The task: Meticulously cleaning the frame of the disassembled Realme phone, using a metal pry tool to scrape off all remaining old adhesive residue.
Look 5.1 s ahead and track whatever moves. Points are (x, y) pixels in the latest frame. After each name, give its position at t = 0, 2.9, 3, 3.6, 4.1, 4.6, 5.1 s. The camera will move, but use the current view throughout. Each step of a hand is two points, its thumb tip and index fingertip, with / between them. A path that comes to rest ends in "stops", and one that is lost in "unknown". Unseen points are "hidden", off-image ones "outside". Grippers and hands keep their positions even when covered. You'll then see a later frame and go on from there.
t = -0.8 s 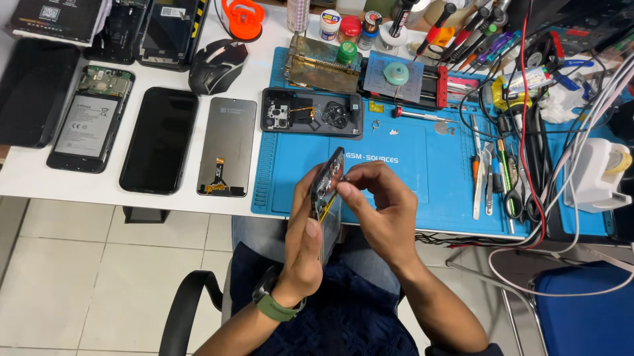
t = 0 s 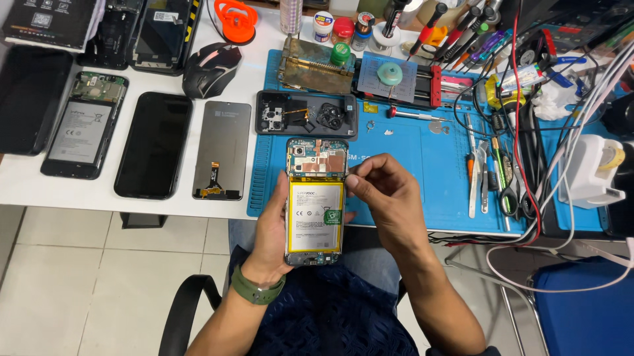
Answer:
disassembled phone frame: (316, 202) (332, 197) stops
red multimeter probe: hidden hidden hidden hidden (524, 256) (376, 269) (416, 223)
black multimeter probe: hidden hidden hidden hidden (536, 247) (365, 259) (309, 200)

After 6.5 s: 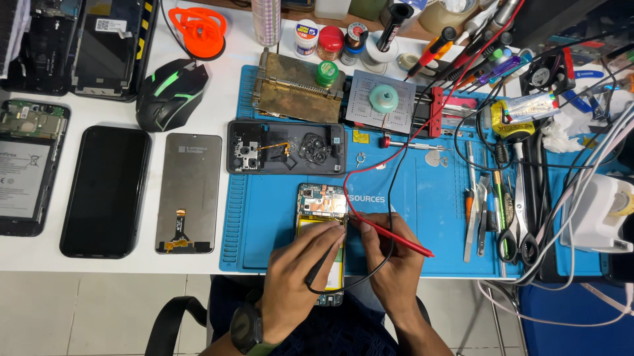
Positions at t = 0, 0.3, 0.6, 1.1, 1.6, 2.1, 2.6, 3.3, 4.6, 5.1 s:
red multimeter probe: (394, 237) (394, 238) (393, 237) (392, 237) (388, 234) (387, 230) (386, 230) (385, 232) (388, 186) (388, 185)
right hand: (366, 229)/(361, 223) (363, 230)/(360, 223) (362, 229)/(358, 222) (362, 229)/(358, 222) (362, 228)/(357, 223) (361, 227)/(356, 220) (360, 226)/(355, 219) (361, 227)/(356, 221) (365, 199)/(365, 206) (364, 200)/(366, 205)

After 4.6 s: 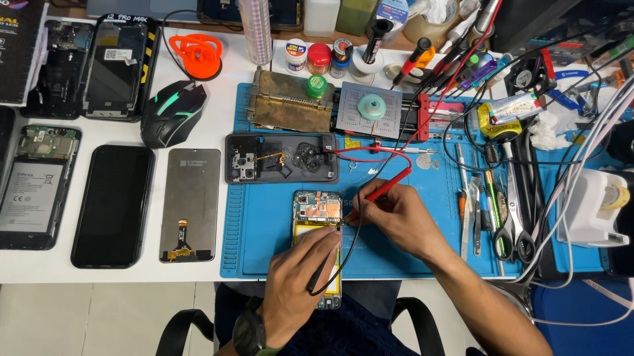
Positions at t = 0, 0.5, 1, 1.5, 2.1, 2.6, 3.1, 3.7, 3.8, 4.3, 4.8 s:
disassembled phone frame: (317, 247) (317, 247) (317, 247) (317, 247) (317, 247) (317, 247) (322, 235) (302, 281) (300, 285) (341, 321) (299, 288)
red multimeter probe: (378, 193) (378, 192) (377, 193) (377, 193) (378, 193) (458, 350) hidden hidden hidden hidden hidden
black multimeter probe: (319, 271) (318, 271) (318, 271) (317, 271) (320, 268) (411, 337) hidden hidden hidden hidden hidden
left hand: (338, 256)/(342, 240) (337, 258)/(341, 241) (337, 256)/(341, 240) (336, 255)/(341, 241) (336, 259)/(342, 240) (401, 328)/(383, 309) (350, 256)/(318, 211) (274, 302)/(314, 234) (272, 289)/(320, 238) (293, 298)/(383, 288) (258, 266)/(325, 242)
right hand: (357, 207)/(357, 213) (356, 207)/(358, 212) (355, 207)/(356, 214) (355, 209)/(356, 215) (357, 209)/(357, 215) (445, 350)/(411, 290) unknown

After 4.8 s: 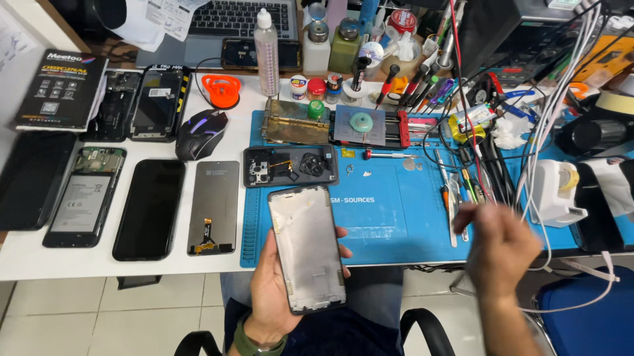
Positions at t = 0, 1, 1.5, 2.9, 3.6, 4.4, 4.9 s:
disassembled phone frame: (307, 248) (283, 193) (258, 146) (261, 222) (258, 229) (253, 241) (260, 267)
left hand: (272, 235)/(327, 217) (249, 187)/(298, 163) (216, 142)/(288, 122) (241, 272)/(259, 194) (239, 280)/(254, 199) (236, 294)/(254, 206) (257, 321)/(261, 222)

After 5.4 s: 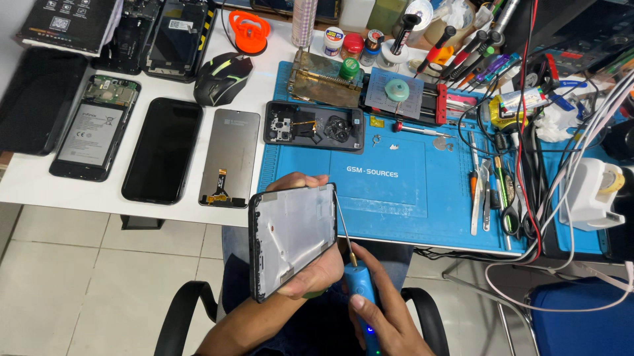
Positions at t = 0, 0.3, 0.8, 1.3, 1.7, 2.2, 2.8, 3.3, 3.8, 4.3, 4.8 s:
disassembled phone frame: (293, 238) (274, 208) (287, 169) (319, 180) (322, 187) (328, 203) (328, 212) (336, 224) (341, 232) (345, 238) (353, 246)
blue rotary glue remover tool: (361, 291) (361, 296) (389, 291) (406, 300) (412, 297) (412, 299) (407, 305) (412, 299) (419, 293) (426, 293) (435, 291)
left hand: (285, 298)/(296, 194) (255, 269)/(274, 176) (239, 171)/(311, 148) (276, 161)/(349, 166) (281, 165)/(351, 169) (287, 184)/(366, 191) (286, 198)/(367, 192) (294, 210)/(374, 200) (297, 216)/(377, 199) (301, 219)/(392, 223) (310, 219)/(391, 209)
right hand: (354, 297)/(350, 249) (355, 301)/(350, 253) (381, 301)/(373, 254) (398, 311)/(389, 264) (402, 310)/(400, 257) (404, 317)/(401, 263) (398, 323)/(397, 269) (402, 320)/(402, 265) (409, 313)/(410, 256) (419, 319)/(416, 260) (428, 316)/(427, 254)

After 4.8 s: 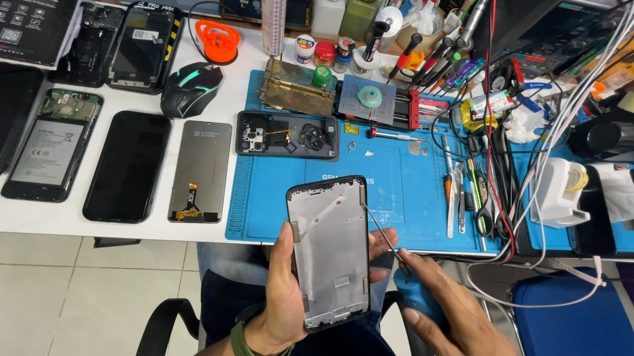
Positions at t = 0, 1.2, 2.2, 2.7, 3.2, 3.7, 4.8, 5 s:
disassembled phone frame: (330, 252) (316, 278) (321, 287) (323, 288) (286, 161) (277, 158) (289, 171) (290, 172)
blue rotary glue remover tool: (416, 293) (473, 279) (457, 264) (459, 262) (359, 291) (353, 302) (349, 301) (347, 301)
left hand: (286, 227)/(367, 213) (306, 230)/(357, 307) (320, 241)/(366, 309) (321, 242)/(371, 300) (224, 156)/(302, 125) (213, 172)/(298, 121) (227, 189)/(318, 135) (230, 191)/(319, 136)
right hand: (410, 318)/(407, 256) (467, 308)/(446, 248) (451, 295)/(428, 227) (451, 291)/(433, 220) (354, 308)/(359, 254) (344, 310)/(352, 259) (339, 311)/(348, 257) (338, 311)/(346, 256)

